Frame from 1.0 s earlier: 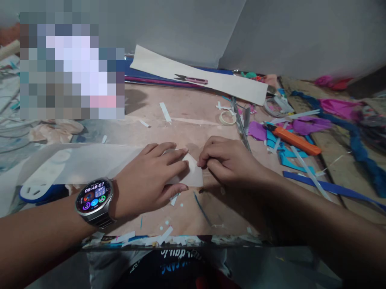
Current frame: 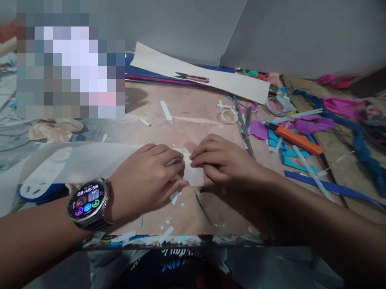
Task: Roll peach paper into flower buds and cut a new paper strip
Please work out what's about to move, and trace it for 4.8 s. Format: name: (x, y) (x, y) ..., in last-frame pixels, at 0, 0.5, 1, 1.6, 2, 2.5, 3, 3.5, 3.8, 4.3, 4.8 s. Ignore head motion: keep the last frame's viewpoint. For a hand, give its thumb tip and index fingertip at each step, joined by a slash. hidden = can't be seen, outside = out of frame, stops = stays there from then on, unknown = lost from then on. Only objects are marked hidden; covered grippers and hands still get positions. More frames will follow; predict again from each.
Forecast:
left hand: (185, 180)/(184, 170) (184, 179)/(182, 170) (185, 182)/(186, 164) (187, 185)/(190, 161) (187, 185)/(190, 160) (186, 185)/(190, 160) (187, 184)/(189, 161) (186, 184)/(188, 162) (186, 184)/(188, 162) (186, 184)/(188, 162) (186, 185)/(186, 165)
right hand: (205, 162)/(191, 167) (208, 161)/(189, 167) (208, 162)/(191, 170) (209, 154)/(195, 156) (201, 161)/(191, 154) (202, 163)/(191, 154) (199, 165)/(191, 155) (202, 161)/(191, 163) (204, 160)/(196, 169) (204, 160)/(197, 167) (202, 165)/(194, 170)

